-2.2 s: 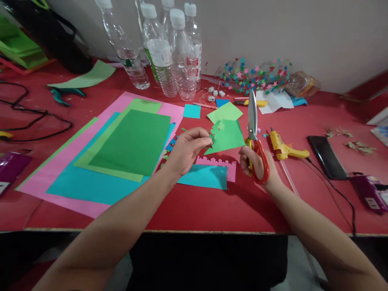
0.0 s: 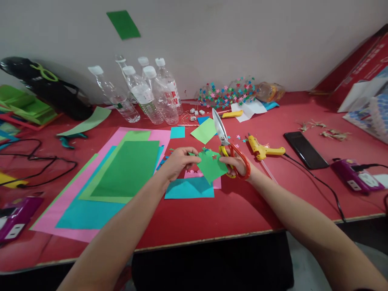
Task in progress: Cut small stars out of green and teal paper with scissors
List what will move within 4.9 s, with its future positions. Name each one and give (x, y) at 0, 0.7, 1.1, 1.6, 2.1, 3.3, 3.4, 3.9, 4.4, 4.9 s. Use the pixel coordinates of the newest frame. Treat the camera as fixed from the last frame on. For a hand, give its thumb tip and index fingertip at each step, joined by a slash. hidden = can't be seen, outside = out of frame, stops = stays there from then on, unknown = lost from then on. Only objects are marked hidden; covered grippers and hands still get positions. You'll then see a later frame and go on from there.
scissors with red and yellow handles: (226, 145) (219, 161) (215, 166) (214, 166) (211, 167) (219, 146) (227, 144) (231, 144) (231, 143) (218, 155)
small dark green paper piece: (212, 166) (176, 142) (175, 142) (178, 144) (181, 148) (177, 149) (181, 150) (202, 132) stops
teal paper strip: (190, 188) (190, 188) (190, 188) (190, 188) (190, 188) (190, 188) (190, 188) (190, 188) (196, 188) (197, 182)
left hand: (203, 159)/(197, 158) (173, 145)/(170, 144) (174, 146)/(171, 147) (178, 148)/(176, 148) (178, 151)/(179, 151) (175, 151)/(175, 150) (179, 152)/(177, 149) (197, 133)/(194, 135) (197, 190)/(200, 178) (206, 178)/(204, 167)
right hand: (218, 158)/(227, 163) (213, 174)/(225, 173) (209, 179)/(224, 180) (206, 174)/(225, 178) (203, 175)/(221, 178) (211, 155)/(222, 161) (218, 152)/(229, 159) (222, 150)/(230, 157) (221, 150)/(231, 158) (212, 167)/(220, 169)

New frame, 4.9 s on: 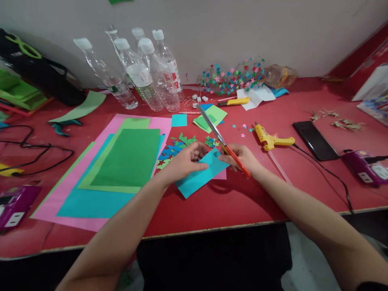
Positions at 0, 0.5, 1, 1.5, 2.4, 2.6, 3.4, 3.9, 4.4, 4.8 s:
scissors with red and yellow handles: (224, 145) (249, 126) (245, 130) (238, 133) (229, 144) (228, 150) (225, 157) stops
teal paper strip: (201, 172) (218, 145) (215, 150) (209, 143) (199, 163) (189, 155) (184, 154) (186, 155) (185, 156) (181, 156)
left hand: (211, 168)/(208, 157) (202, 153)/(202, 150) (203, 151)/(205, 147) (199, 145)/(200, 145) (209, 154)/(209, 153) (198, 145)/(197, 146) (193, 140)/(194, 143) (196, 142)/(197, 145) stops
right hand: (217, 157)/(225, 159) (236, 138)/(243, 144) (230, 143)/(241, 147) (224, 150)/(229, 150) (217, 155)/(227, 159) (218, 162)/(229, 162) (218, 168)/(236, 170) (217, 168)/(232, 174) (221, 168)/(235, 171) (219, 168)/(237, 170)

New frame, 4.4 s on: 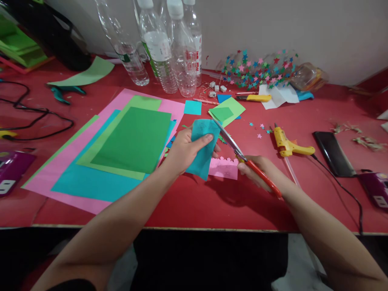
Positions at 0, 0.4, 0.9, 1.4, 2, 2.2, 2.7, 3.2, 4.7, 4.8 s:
scissors with red and yellow handles: (241, 156) (241, 156) (241, 156) (241, 156) (238, 157) (237, 158) (236, 158) (237, 160) (264, 141) (260, 143)
teal paper strip: (202, 149) (199, 149) (197, 149) (198, 149) (211, 154) (216, 154) (218, 154) (217, 156) (205, 145) (202, 149)
left hand: (216, 135)/(214, 139) (214, 136)/(212, 140) (214, 137)/(212, 140) (213, 134)/(214, 138) (215, 135)/(214, 143) (217, 134)/(221, 142) (218, 135)/(222, 142) (214, 138)/(212, 143) (231, 157)/(229, 174) (233, 160)/(230, 176)
right hand: (235, 168)/(249, 173) (235, 167)/(252, 173) (235, 168)/(252, 173) (234, 168)/(251, 173) (232, 168)/(245, 180) (233, 167)/(248, 182) (231, 167)/(246, 179) (228, 173)/(246, 180) (239, 155)/(243, 162) (238, 155)/(244, 168)

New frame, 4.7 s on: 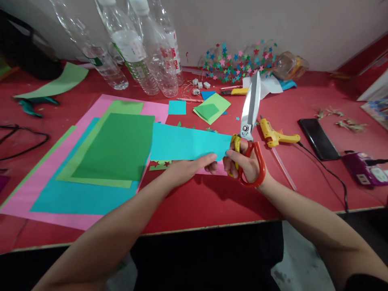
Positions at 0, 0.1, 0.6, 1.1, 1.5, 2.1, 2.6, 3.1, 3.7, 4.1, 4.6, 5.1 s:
scissors with red and yellow handles: (247, 134) (243, 137) (226, 148) (223, 154) (223, 155) (224, 155) (224, 155) (224, 155) (225, 158) (226, 158) (222, 157) (216, 159)
teal paper strip: (189, 145) (187, 150) (134, 122) (138, 122) (139, 122) (138, 120) (136, 117) (138, 115) (137, 117) (135, 116) (143, 142) (155, 149)
left hand: (216, 154)/(216, 171) (218, 157)/(217, 173) (183, 126)/(191, 136) (186, 128)/(192, 142) (186, 128)/(192, 142) (186, 128)/(194, 140) (185, 128)/(191, 143) (186, 128)/(191, 143) (178, 128)/(180, 145) (177, 129)/(177, 147) (182, 128)/(192, 145) (186, 131)/(199, 154)
right hand: (224, 151)/(229, 158) (222, 152)/(230, 164) (219, 171)/(230, 168) (219, 171)/(232, 175) (219, 173)/(233, 175) (219, 172)/(234, 174) (221, 172)/(236, 173) (219, 171)/(236, 172) (223, 174)/(236, 175) (222, 173)/(235, 176) (220, 167)/(224, 178) (211, 165)/(215, 182)

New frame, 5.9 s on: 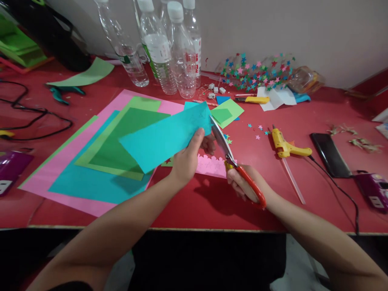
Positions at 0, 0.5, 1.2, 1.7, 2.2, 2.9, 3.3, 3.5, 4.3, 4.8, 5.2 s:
teal paper strip: (168, 137) (174, 98) (186, 76) (198, 80) (201, 83) (202, 87) (204, 87) (202, 86) (190, 83) (174, 94) (174, 97)
left hand: (202, 128)/(211, 147) (200, 124)/(196, 130) (198, 120)/(197, 129) (201, 122)/(196, 133) (199, 125)/(195, 134) (200, 125)/(195, 134) (197, 122)/(193, 137) (198, 120)/(192, 137) (202, 123)/(198, 135) (203, 125)/(203, 135) (204, 125)/(203, 133)
right hand: (224, 169)/(233, 183) (225, 170)/(240, 177) (226, 175)/(241, 179) (227, 176)/(241, 181) (227, 174)/(240, 181) (227, 174)/(244, 179) (226, 175)/(241, 181) (226, 176)/(241, 181) (227, 174)/(240, 179) (227, 170)/(235, 183) (226, 171)/(236, 182)

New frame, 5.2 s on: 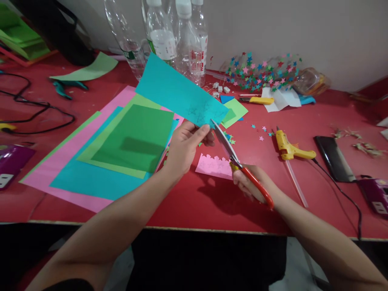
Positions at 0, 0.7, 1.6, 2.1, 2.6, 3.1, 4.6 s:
teal paper strip: (180, 95) (187, 92) (237, 79) (250, 110) (256, 103) (254, 113) (250, 115)
right hand: (229, 172)/(239, 183) (231, 172)/(244, 181) (230, 173)/(241, 181) (236, 174)/(247, 183) stops

